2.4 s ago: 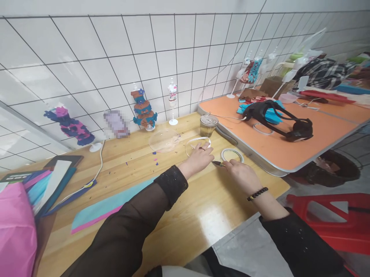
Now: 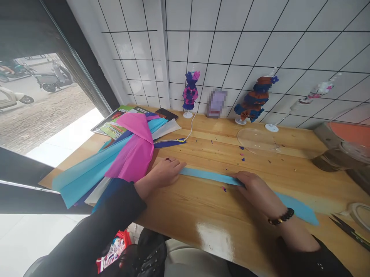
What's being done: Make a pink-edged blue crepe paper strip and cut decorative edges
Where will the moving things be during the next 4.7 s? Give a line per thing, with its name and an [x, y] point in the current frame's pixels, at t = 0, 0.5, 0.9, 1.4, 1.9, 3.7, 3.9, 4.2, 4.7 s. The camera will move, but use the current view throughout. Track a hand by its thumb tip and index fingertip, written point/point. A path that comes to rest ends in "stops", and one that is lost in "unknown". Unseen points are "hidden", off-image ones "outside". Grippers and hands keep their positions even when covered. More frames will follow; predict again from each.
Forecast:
blue crepe paper strip with pink edge: [231, 181] [225, 190] [224, 193] [222, 187] [222, 184] [194, 182] [193, 184] [185, 181] [195, 161]
left hand: [177, 172]/[184, 165] [172, 167]/[179, 167] [171, 168]/[176, 169] [169, 167]/[176, 169] [175, 169]/[176, 173] [129, 144]/[130, 144] unknown
right hand: [239, 183]/[230, 182] [242, 196]/[233, 194] [247, 198]/[234, 196] [254, 195]/[237, 192] [262, 195]/[240, 187] [259, 217]/[254, 218] [258, 219]/[256, 226] [255, 215]/[257, 220] [275, 131]/[268, 139]

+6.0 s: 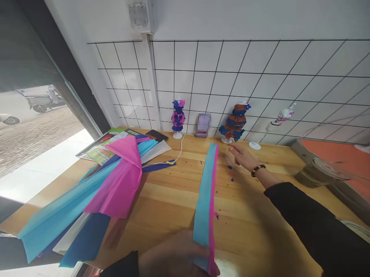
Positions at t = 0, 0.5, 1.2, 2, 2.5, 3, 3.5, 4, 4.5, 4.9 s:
blue crepe paper strip with pink edge: [206, 202] [219, 193] [214, 198] [214, 198] [210, 198] [213, 198] [202, 183] [192, 181] [194, 181] [193, 177]
yellow and black thread snips: [361, 267] [361, 267] [361, 267] [361, 267] [361, 267] [361, 267] [361, 267] [361, 267] [341, 250] [302, 242]
left hand: [212, 258]/[218, 263] [233, 241]/[239, 237] [223, 247]/[227, 237] [214, 248]/[226, 244] [218, 250]/[230, 246] [216, 264]/[229, 257] [217, 241]/[226, 235] [214, 223]/[217, 219] [215, 226]/[218, 221] [212, 211]/[213, 196]
right hand: [230, 148]/[229, 146] [296, 237]/[289, 222] [218, 210]/[216, 212] [215, 158]/[209, 157] [208, 153]/[203, 154] [216, 149]/[211, 147] [195, 145]/[191, 145] [206, 169]/[206, 166] [350, 266]/[342, 250] [299, 253]/[294, 241]

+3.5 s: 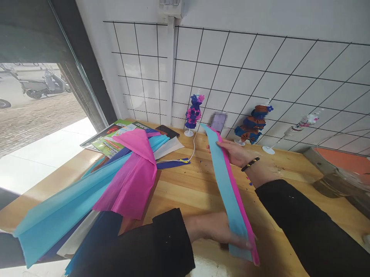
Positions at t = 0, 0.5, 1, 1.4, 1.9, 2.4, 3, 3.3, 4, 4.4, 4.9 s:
blue crepe paper strip with pink edge: [227, 185] [214, 182] [219, 182] [218, 177] [213, 170] [215, 170] [215, 173] [214, 171] [214, 173] stops
yellow and black thread snips: outside outside outside [335, 256] [244, 198] [245, 198] [246, 198] [244, 199] [245, 207] [243, 207] [237, 216]
left hand: [255, 253]/[259, 245] [249, 231]/[246, 226] [251, 235]/[248, 229] [245, 217]/[239, 199] [237, 200]/[229, 184] [238, 204]/[227, 181] [236, 201]/[223, 179] [236, 200]/[225, 180] [235, 203]/[228, 188] [239, 206]/[232, 189] [233, 207]/[225, 181]
right hand: [217, 143]/[211, 143] [226, 170]/[223, 166] outside [337, 268]/[327, 254] [233, 201]/[228, 197] unknown

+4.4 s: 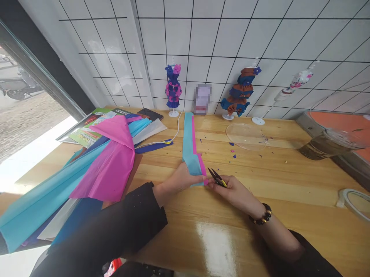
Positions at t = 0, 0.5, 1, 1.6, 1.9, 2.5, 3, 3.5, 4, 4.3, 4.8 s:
yellow and black thread snips: [219, 179] [213, 188] [212, 190] [209, 192] [207, 191] [207, 190] [205, 193] [212, 183] [214, 182] [212, 182] [211, 184]
left hand: [211, 179]/[209, 163] [208, 180]/[204, 157] [208, 183]/[207, 162] [210, 185]/[208, 166] [209, 185]/[208, 164] [209, 184]/[208, 166] [207, 175]/[205, 162] [198, 162]/[197, 156] [199, 163]/[197, 156] [200, 166]/[199, 159] [200, 165]/[198, 160]
right hand: [209, 184]/[204, 186] [217, 188]/[222, 199] [216, 190]/[224, 201] [211, 191]/[212, 199] [211, 190]/[214, 200] [210, 191]/[213, 200] [210, 194]/[214, 202] [215, 178]/[213, 190] [215, 171]/[211, 178] [213, 171]/[208, 177] [215, 171]/[206, 177]

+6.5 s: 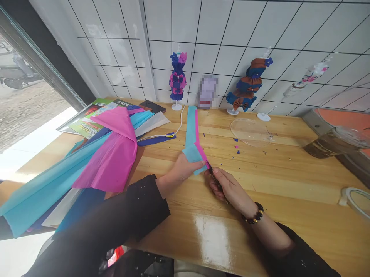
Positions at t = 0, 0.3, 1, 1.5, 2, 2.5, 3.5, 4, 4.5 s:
left hand: [209, 163]/[205, 153] [210, 164]/[205, 157] [210, 164]/[207, 158] [209, 164]/[206, 157] [209, 165]/[206, 157] [209, 165]/[207, 156] [207, 162]/[205, 158] [210, 166]/[208, 155] [212, 169]/[209, 161]
right hand: [214, 169]/[208, 176] [214, 168]/[209, 178] [215, 168]/[209, 178] [214, 168]/[210, 178] [214, 168]/[210, 177] [214, 168]/[210, 178] [214, 169]/[211, 178] [215, 168]/[219, 185] [216, 168]/[217, 185]

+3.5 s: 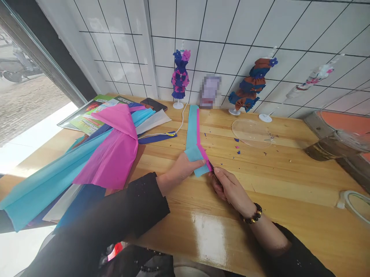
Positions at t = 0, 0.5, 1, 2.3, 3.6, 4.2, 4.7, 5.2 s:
yellow and black thread snips: [214, 173] [216, 176] [216, 176] [215, 173] [212, 171] [213, 171] [214, 171] [215, 164]
left hand: [208, 162]/[206, 158] [211, 165]/[209, 155] [212, 169]/[210, 161] [213, 169]/[210, 162] [208, 160]/[206, 156] [213, 167]/[209, 159] [213, 167]/[209, 160] [208, 162]/[205, 157]
right hand: [215, 168]/[211, 178] [216, 168]/[219, 185] [216, 168]/[217, 185] [215, 167]/[216, 181] [214, 170]/[215, 182] [216, 169]/[216, 185] [217, 168]/[216, 186] [215, 166]/[211, 162]

